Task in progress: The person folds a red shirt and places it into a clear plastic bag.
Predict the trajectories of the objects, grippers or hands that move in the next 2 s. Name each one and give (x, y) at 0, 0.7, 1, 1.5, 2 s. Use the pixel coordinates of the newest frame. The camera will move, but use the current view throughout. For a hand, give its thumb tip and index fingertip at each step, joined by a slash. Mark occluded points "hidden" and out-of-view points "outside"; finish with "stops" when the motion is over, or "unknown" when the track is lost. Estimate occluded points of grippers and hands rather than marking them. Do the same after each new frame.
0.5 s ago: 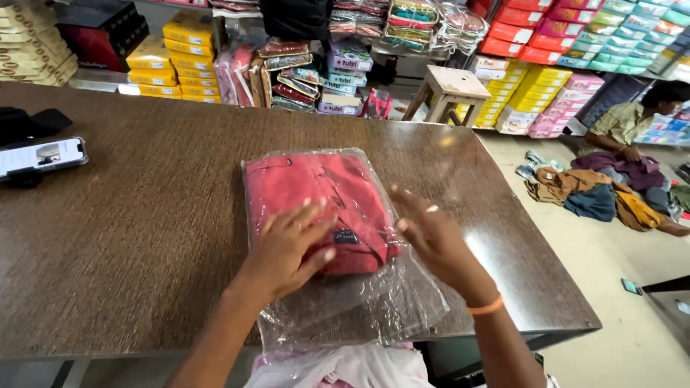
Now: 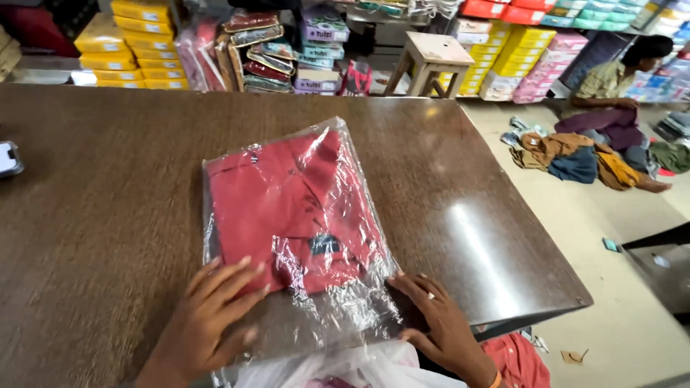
left hand: (260, 339)/(266, 287) (239, 369)/(252, 349) (236, 360)/(239, 345) (223, 319)/(208, 341) (228, 332)/(193, 301)
right hand: (395, 340)/(399, 279) (431, 302)/(409, 279) (424, 300)/(416, 292) (412, 287)/(419, 290) (285, 356)/(289, 294)

